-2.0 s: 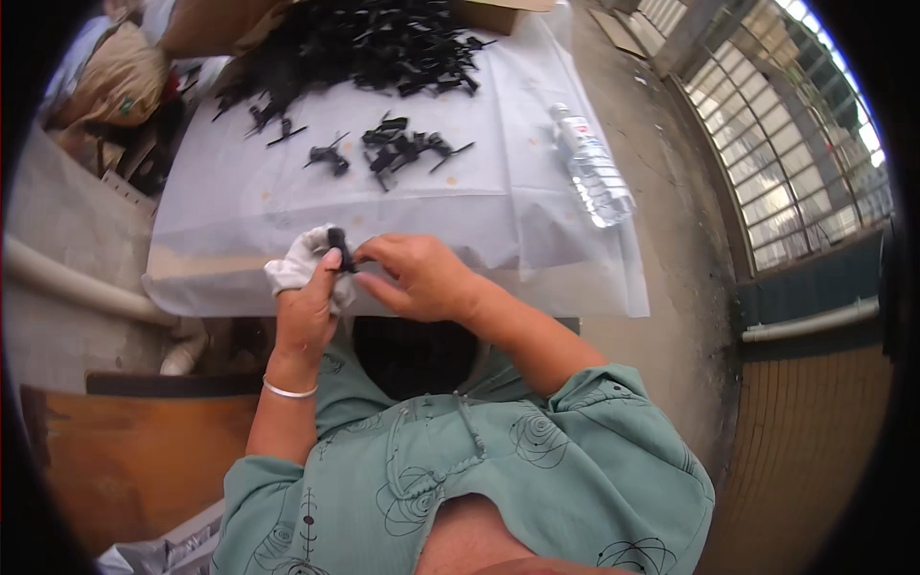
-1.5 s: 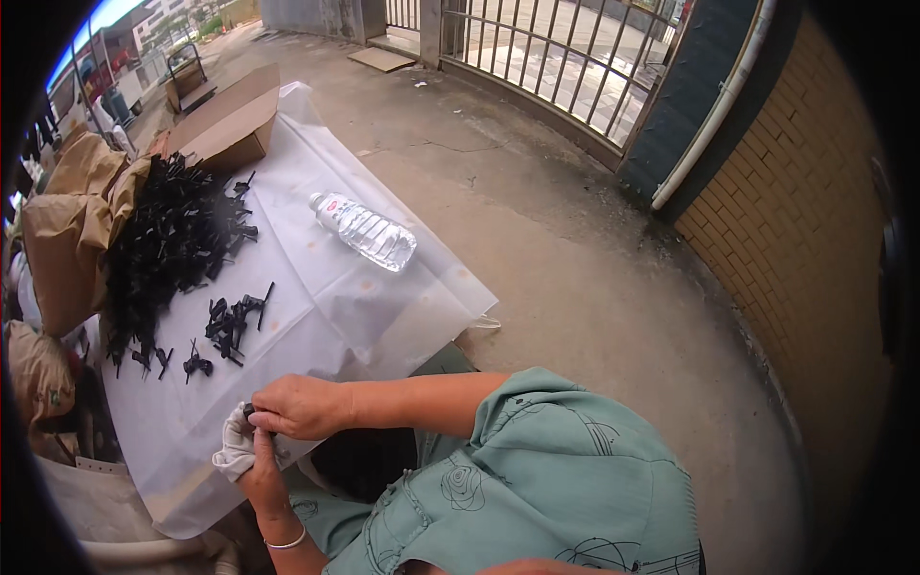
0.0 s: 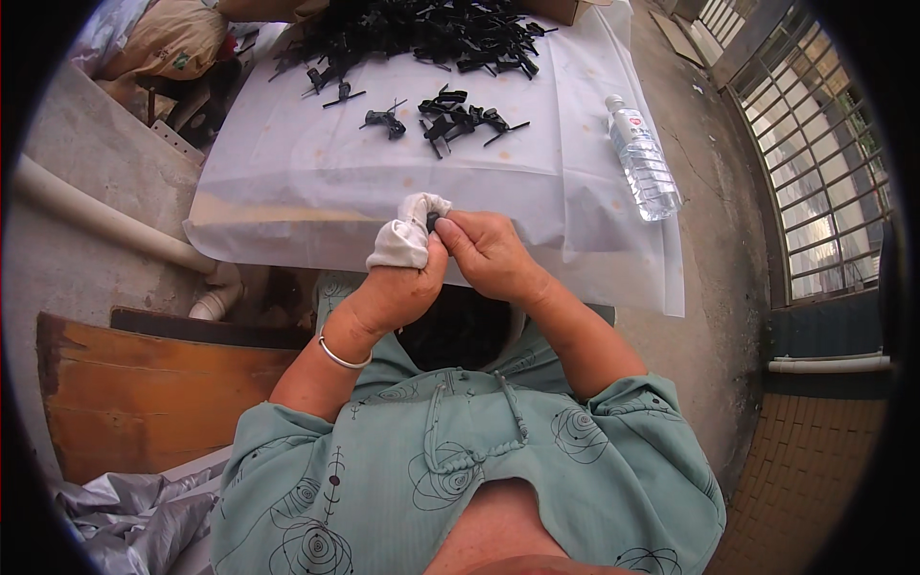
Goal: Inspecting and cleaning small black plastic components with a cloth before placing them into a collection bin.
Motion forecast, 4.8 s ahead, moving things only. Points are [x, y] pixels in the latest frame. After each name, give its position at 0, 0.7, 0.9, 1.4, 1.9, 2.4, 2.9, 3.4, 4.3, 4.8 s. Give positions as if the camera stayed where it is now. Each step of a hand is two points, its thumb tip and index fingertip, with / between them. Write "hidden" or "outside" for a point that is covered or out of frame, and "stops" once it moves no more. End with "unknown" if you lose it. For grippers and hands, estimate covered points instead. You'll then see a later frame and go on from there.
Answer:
white cloth: [405, 234] [376, 217] [403, 232] [397, 219] [398, 229] [393, 233] [384, 214] [398, 226] [369, 204] [396, 208]
black plastic component: hidden [460, 154] [441, 211] [449, 216] [435, 214] [428, 214] [421, 205] [428, 222] hidden hidden
black plastic component: hidden hidden [454, 146] [454, 146] [454, 146] [454, 146] [454, 146] [454, 146] [447, 160] [443, 198]
left hand: [435, 235]/[444, 208] [399, 205]/[412, 199] [413, 203]/[428, 195] [443, 224]/[446, 194] [438, 223]/[433, 193] [432, 226]/[429, 196] [426, 213]/[424, 192] [432, 234]/[444, 209] [410, 209]/[417, 182] [434, 204]/[439, 185]
right hand: [440, 227]/[446, 241] [466, 161]/[463, 147] [463, 205]/[449, 183] [446, 200]/[459, 207] [440, 211]/[441, 232] [433, 210]/[432, 235] [456, 236]/[455, 227] [443, 221]/[451, 231] [459, 172]/[462, 153] [434, 245]/[436, 225]

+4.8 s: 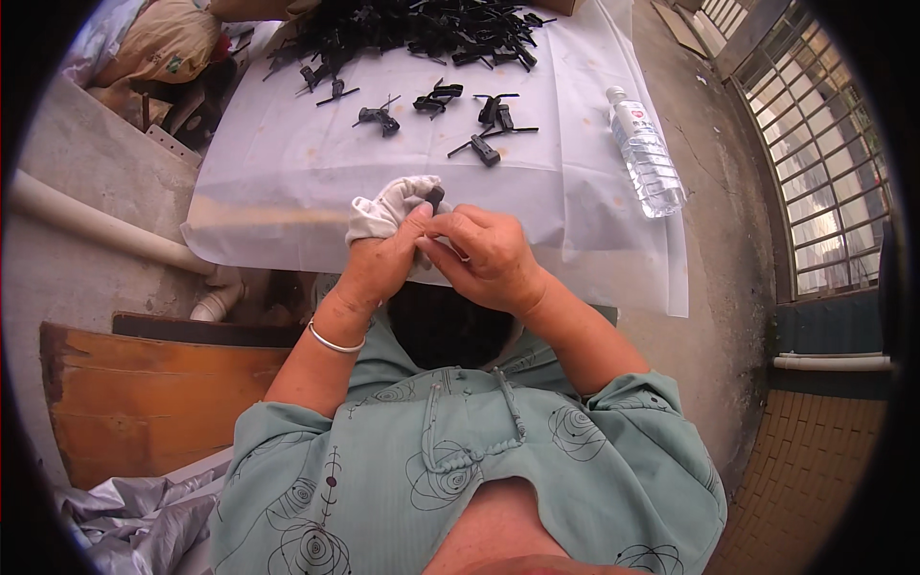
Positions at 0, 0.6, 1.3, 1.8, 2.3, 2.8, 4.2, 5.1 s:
white cloth: [388, 210] [387, 223] [389, 218] [405, 232] [366, 215] [396, 213] [387, 237] [387, 220]
black plastic component: [434, 200] [434, 210] [419, 210] [432, 219] hidden hidden hidden hidden
black plastic component: [484, 149] [484, 149] [484, 149] [484, 149] [472, 160] [443, 206] [426, 221] [419, 216]
left hand: [426, 205]/[432, 184] [436, 226]/[436, 199] [425, 217]/[434, 193] [435, 228]/[442, 208] [410, 207]/[420, 197] [439, 214]/[445, 197] [423, 234]/[425, 207] [423, 223]/[433, 199]
right hand: [427, 247]/[427, 227] [441, 219]/[449, 231] [453, 227]/[452, 212] [437, 223]/[447, 237] [482, 173]/[491, 157] [444, 232]/[452, 211] [430, 216]/[426, 245] [444, 224]/[447, 217]

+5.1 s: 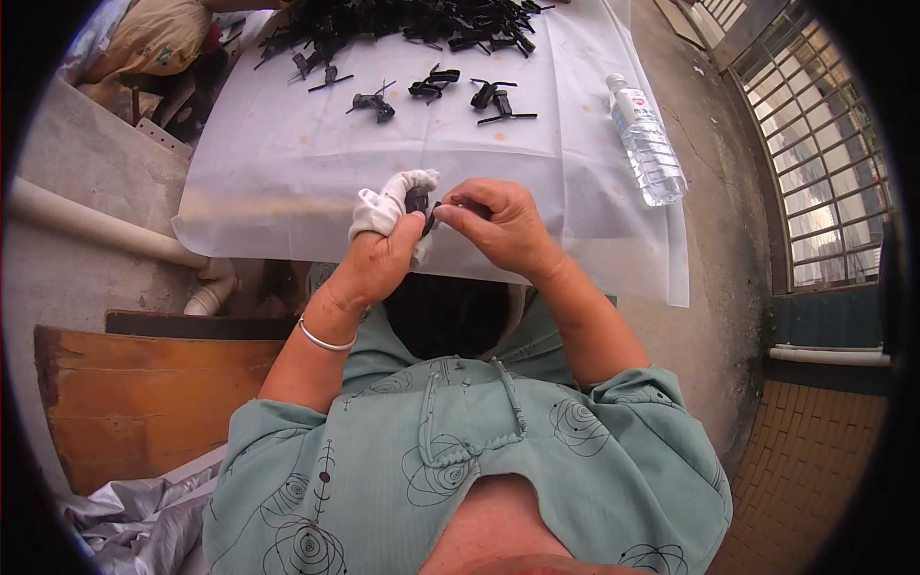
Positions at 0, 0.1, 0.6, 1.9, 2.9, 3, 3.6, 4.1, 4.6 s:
white cloth: [385, 207] [392, 209] [397, 222] [384, 194] [367, 195] [370, 193] [394, 208] [383, 223] [370, 193]
black plastic component: [502, 103] [502, 103] [502, 103] [436, 186] [405, 180] [404, 184] [425, 201] hidden hidden
black plastic component: [483, 95] [483, 95] [483, 95] [483, 95] [483, 95] [483, 95] [483, 95] [483, 95] [421, 189]
left hand: [422, 210]/[432, 186] [431, 218]/[446, 193] [427, 223]/[434, 198] [434, 182]/[430, 157] [413, 190]/[411, 163] [413, 186]/[417, 164] [430, 209]/[438, 185] [429, 233]/[434, 201] [399, 180]/[413, 172]
right hand: [444, 210]/[446, 203] [439, 207]/[447, 211] [430, 216]/[437, 233] [429, 233]/[443, 213] [449, 203]/[449, 202] [453, 212]/[451, 202] [438, 207]/[447, 216] [483, 133]/[489, 129] [443, 195]/[435, 192]

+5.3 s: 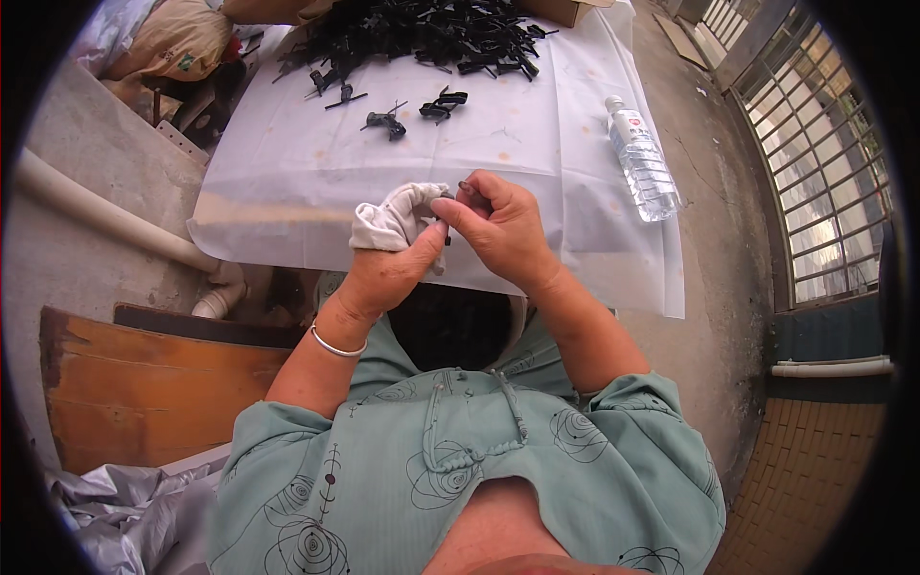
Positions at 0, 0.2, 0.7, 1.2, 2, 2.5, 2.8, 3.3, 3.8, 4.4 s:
white cloth: [394, 218] [389, 220] [377, 216] [388, 216] [390, 222] [379, 235] [346, 212] [382, 206] [380, 212] [386, 226]
black plastic component: [446, 216] [434, 208] [414, 205] [418, 211] [415, 211] hidden hidden hidden hidden hidden
black plastic component: [453, 98] [453, 98] [453, 98] [453, 98] [453, 98] [453, 98] [438, 132] [431, 222] [420, 199] [420, 209]
left hand: [444, 225]/[448, 197] [437, 222]/[440, 200] [429, 215]/[419, 182] [427, 223]/[438, 198] [422, 222]/[427, 199] [422, 248]/[427, 217] [387, 205]/[388, 187] [430, 223]/[427, 188] [420, 206]/[426, 189] [426, 223]/[426, 193]
right hand: [443, 202]/[459, 204] [449, 210]/[458, 222] [444, 209]/[443, 218] [437, 213]/[445, 218] [425, 215]/[436, 227] [463, 105]/[475, 101] [450, 139]/[457, 125] [437, 209]/[442, 198] [433, 225]/[444, 215] [431, 208]/[431, 229]

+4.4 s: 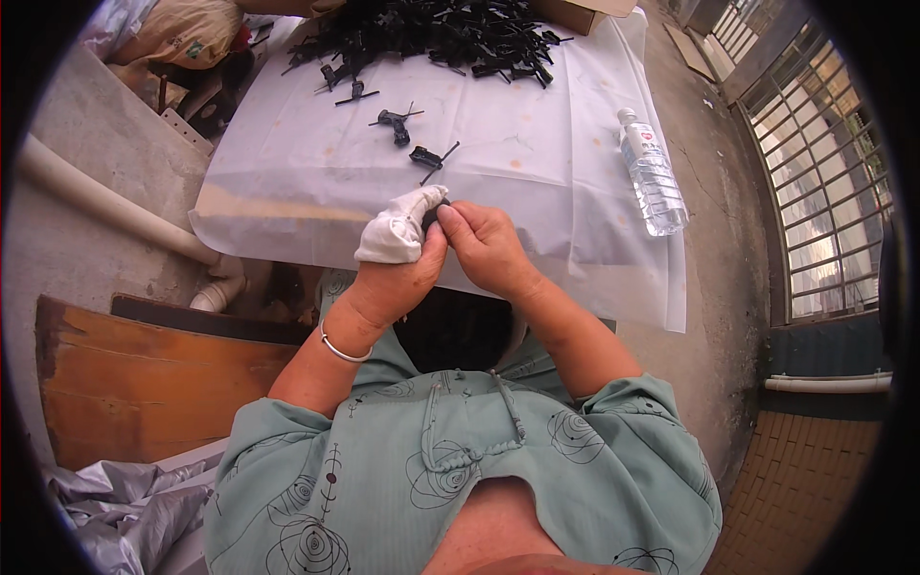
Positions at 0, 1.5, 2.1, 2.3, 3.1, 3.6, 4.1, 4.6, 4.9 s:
white cloth: [397, 229] [384, 243] [388, 219] [398, 214] [397, 223] [406, 231] [414, 236] [387, 212] [412, 229]
black plastic component: [434, 214] [414, 239] [410, 235] hidden hidden hidden hidden hidden hidden
black plastic component: [427, 158] [427, 158] [446, 177] [442, 211] [442, 215] [445, 220] [452, 220] [427, 207] [444, 226]
left hand: [438, 228]/[439, 197] [426, 247]/[423, 210] [437, 216]/[432, 185] [448, 214]/[436, 191] [445, 232]/[447, 201] [446, 230]/[452, 199] [450, 231]/[457, 202] [434, 215]/[436, 189] [444, 238]/[463, 217]
right hand: [442, 213]/[441, 233] [442, 212]/[453, 222] [475, 206]/[479, 203] [466, 241]/[464, 235] [457, 219]/[465, 225] [455, 217]/[463, 236] [452, 215]/[453, 234] [467, 245]/[465, 227] [457, 239]/[461, 228]

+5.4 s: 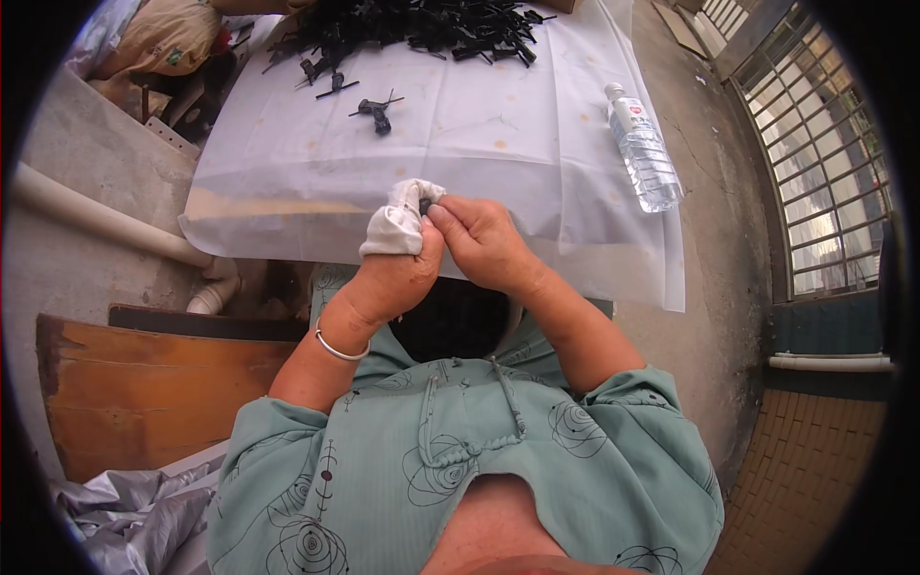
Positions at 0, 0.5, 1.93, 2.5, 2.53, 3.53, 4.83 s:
white cloth: [398, 221] [370, 219] [378, 36] [367, 80] [363, 81] [352, 156] [392, 292]
black plastic component: [427, 207] [396, 220] hidden hidden hidden hidden hidden
bunch of black plastic components: [466, 29] [466, 29] [454, 63] [464, 113] [465, 115] [451, 113] [451, 113]
left hand: [429, 221]/[436, 197] [395, 208]/[407, 187] [417, 36]/[428, 38] [402, 90]/[413, 80] [397, 88]/[401, 82] [381, 147]/[390, 117] [434, 291]/[434, 263]
right hand: [432, 214]/[439, 230] [437, 287]/[440, 262] [477, 21]/[473, 29] [530, 70]/[527, 72] [539, 74]/[535, 75] [508, 108]/[502, 112] [431, 268]/[445, 267]

